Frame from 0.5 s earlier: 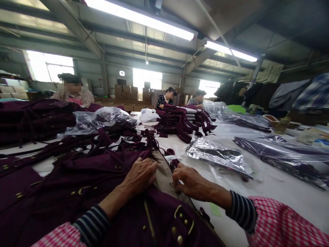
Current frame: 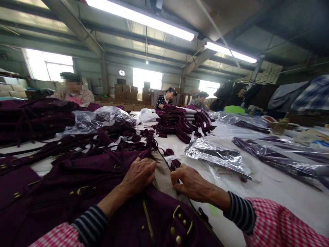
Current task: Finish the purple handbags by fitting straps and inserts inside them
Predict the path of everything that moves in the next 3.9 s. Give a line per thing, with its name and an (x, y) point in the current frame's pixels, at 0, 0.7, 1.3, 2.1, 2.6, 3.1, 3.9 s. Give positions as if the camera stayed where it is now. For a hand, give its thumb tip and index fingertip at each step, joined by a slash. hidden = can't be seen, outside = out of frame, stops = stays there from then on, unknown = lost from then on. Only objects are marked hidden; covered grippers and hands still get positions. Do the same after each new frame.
left hand: (152, 172)/(153, 172) (151, 171)/(152, 173) (152, 171)/(151, 172) (147, 167)/(148, 170) stops
right hand: (177, 186)/(176, 188) (167, 180)/(164, 181) (191, 188)/(191, 190) (172, 178)/(171, 178) (162, 174)/(161, 174) stops

